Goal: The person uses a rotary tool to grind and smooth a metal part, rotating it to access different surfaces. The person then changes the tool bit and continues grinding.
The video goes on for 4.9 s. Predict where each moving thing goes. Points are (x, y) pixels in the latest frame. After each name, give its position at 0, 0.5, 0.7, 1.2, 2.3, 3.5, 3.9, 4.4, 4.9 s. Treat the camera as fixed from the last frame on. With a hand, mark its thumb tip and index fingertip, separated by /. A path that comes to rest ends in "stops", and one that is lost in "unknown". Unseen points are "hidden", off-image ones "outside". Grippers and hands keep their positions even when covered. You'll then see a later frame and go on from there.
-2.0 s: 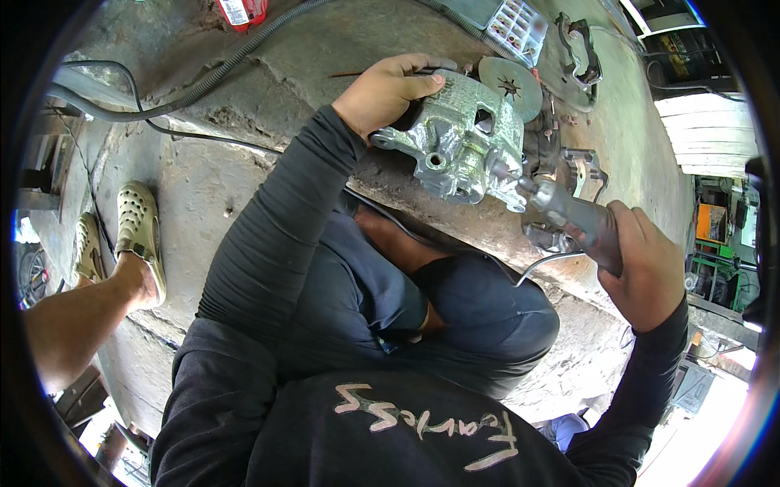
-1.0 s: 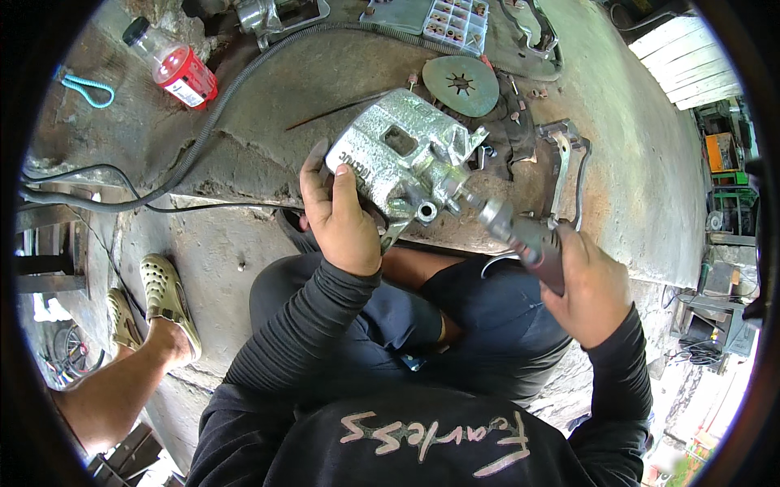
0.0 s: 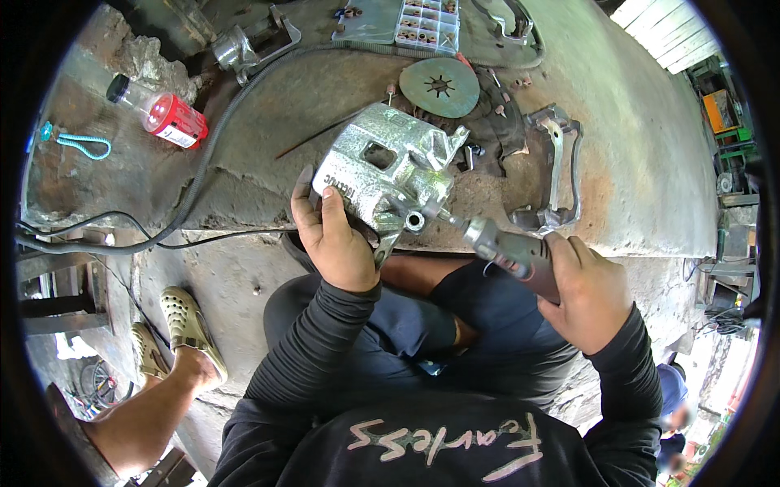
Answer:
gray rotary tool: (516, 256) (528, 232) (518, 246) (522, 240) (524, 233) (530, 232) (529, 225) (523, 219) (512, 231)
right hand: (547, 291)/(555, 236) (554, 278)/(565, 224) (551, 288)/(557, 238) (552, 279)/(560, 224) (567, 277)/(566, 215) (564, 276)/(568, 217) (563, 275)/(563, 211) (561, 262)/(562, 204) (557, 271)/(552, 214)

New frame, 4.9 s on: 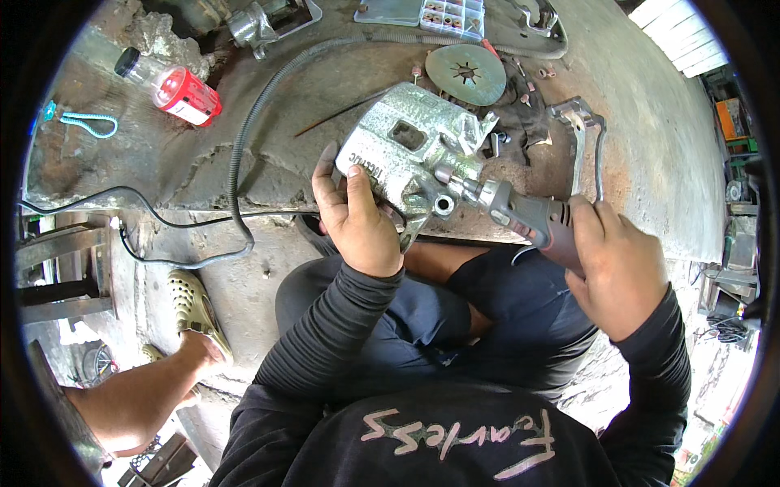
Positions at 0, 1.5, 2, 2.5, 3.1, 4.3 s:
gray rotary tool: (536, 220) (560, 206) (551, 215) (522, 215) (520, 213) (545, 279)
left hand: (352, 165)/(336, 144) (353, 166)/(337, 143) (351, 165)/(335, 143) (348, 166)/(333, 147) (344, 166)/(328, 146) (361, 250)/(330, 224)
right hand: (579, 264)/(578, 206) (602, 250)/(600, 194) (592, 260)/(591, 199) (572, 247)/(570, 211) (564, 236)/(566, 207) (518, 322)/(530, 274)

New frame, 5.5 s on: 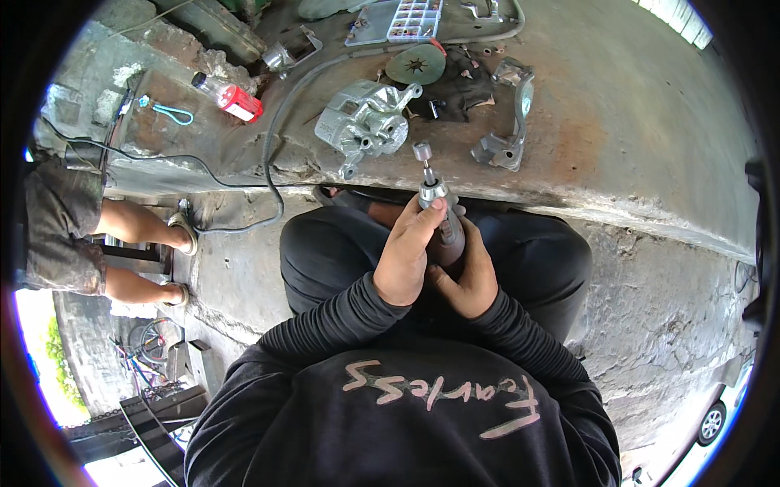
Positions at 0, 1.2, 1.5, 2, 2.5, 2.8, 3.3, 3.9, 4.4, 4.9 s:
gray rotary tool: (441, 226) (448, 222) (428, 207) (449, 234) (456, 232) (467, 233) (467, 238) (474, 238) (474, 238) (464, 241)
left hand: (438, 203)/(452, 195) (453, 223)/(449, 189) (438, 219)/(431, 189) (468, 253)/(454, 219) (469, 251)/(460, 224) (479, 251)/(473, 218) (479, 256)/(480, 226) (485, 259)/(482, 235) (484, 262)/(482, 239) (474, 262)/(473, 236)
right hand: (431, 266)/(457, 211) (431, 267)/(471, 205) (444, 270)/(461, 199) (454, 126)/(456, 98) (458, 95)/(460, 74) (461, 46)/(467, 38) (459, 51)/(471, 51) (346, 60)/(319, 44) (453, 44)/(459, 40) (461, 47)/(462, 34)

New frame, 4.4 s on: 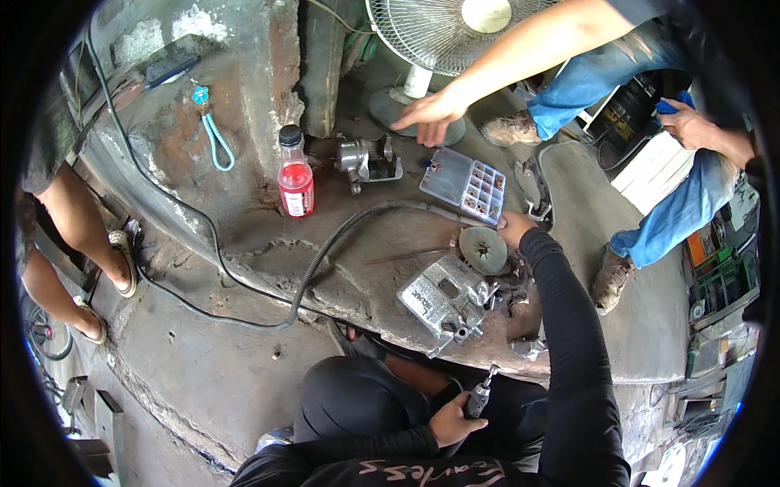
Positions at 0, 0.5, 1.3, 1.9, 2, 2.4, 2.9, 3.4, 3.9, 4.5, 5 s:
gray rotary tool: (477, 402) (469, 404) (515, 453) (525, 484) stops
red-handled screwdriver: hidden (502, 232) (630, 427) (643, 458) (643, 458) (639, 459) (637, 452) (625, 451) (622, 465) stops
left hand: (487, 421)/(481, 402) (480, 421)/(474, 399) (504, 461)/(540, 423) outside/(557, 468) (508, 486)/(562, 467) (504, 485)/(561, 463) (505, 486)/(550, 464) outside/(559, 478) stops
right hand: (495, 228)/(499, 224) (498, 231)/(503, 219) (646, 421)/(655, 391) (651, 453)/(670, 417) (650, 454)/(669, 417) (645, 461)/(667, 422) (638, 451)/(657, 411) (637, 449)/(652, 403) (641, 473)/(668, 429) stops

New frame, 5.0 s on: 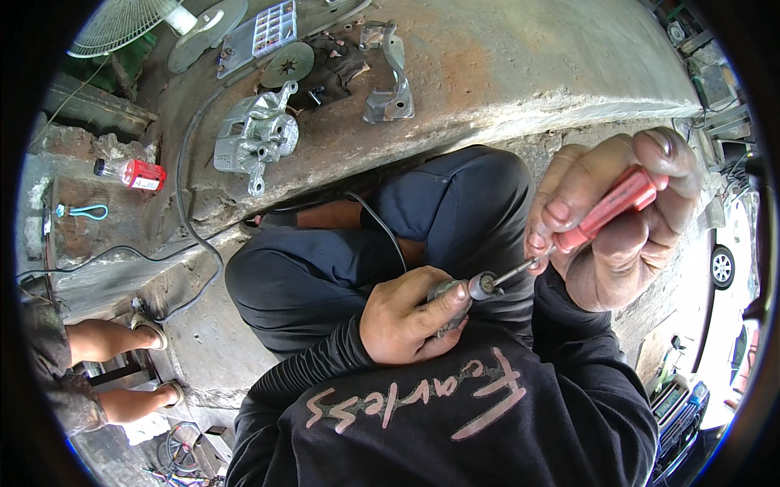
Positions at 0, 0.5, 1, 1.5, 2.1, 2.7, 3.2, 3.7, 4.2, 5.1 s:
gray rotary tool: (447, 304) (446, 304) (446, 302) (445, 295) (481, 302) (487, 309) (487, 313) (490, 313) (488, 309) (485, 300)
red-handled screwdriver: (580, 230) (575, 227) (567, 212) (553, 206) (598, 276) (606, 296) (605, 303) (597, 306) (591, 300) (579, 287)
left hand: (455, 313)/(471, 275) (454, 312)/(468, 272) (453, 313)/(467, 268) (449, 307)/(458, 264) (472, 327)/(521, 295) (478, 336)/(529, 315) (478, 338)/(526, 318) (482, 337)/(525, 315) (476, 333)/(531, 313) (475, 325)/(521, 300)
right hand: (640, 267)/(643, 83) (626, 273)/(625, 95) (617, 227)/(609, 104) (618, 252)/(579, 151) (634, 289)/(644, 265) (638, 313)/(636, 279) (628, 319)/(635, 298) (632, 310)/(622, 284) (628, 316)/(628, 282) (615, 309)/(618, 297)

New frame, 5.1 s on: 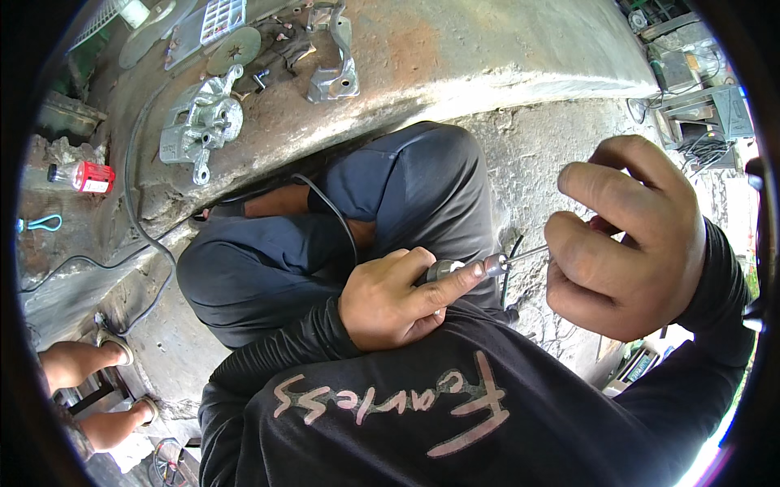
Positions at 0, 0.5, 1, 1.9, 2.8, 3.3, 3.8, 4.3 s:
gray rotary tool: (441, 273) (440, 270) (439, 265) (434, 258) (436, 256) (434, 255) (409, 237) (387, 213)
red-handled screwdriver: (541, 248) (528, 245) (558, 216) (560, 187) (505, 217) (575, 147) (508, 120) (414, 138)
left hand: (434, 301)/(480, 269) (432, 294)/(480, 259) (433, 291)/(479, 248) (430, 285)/(468, 232) (431, 287)/(475, 234) (430, 287)/(472, 231) (415, 261)/(426, 193) (397, 234)/(388, 168)
right hand: (581, 269)/(584, 254) (572, 257)/(566, 226) (570, 241)/(566, 220) (535, 226)/(541, 225) (541, 223)/(541, 209) (530, 223)/(550, 233) (466, 160)/(461, 123) (402, 172)/(391, 159)

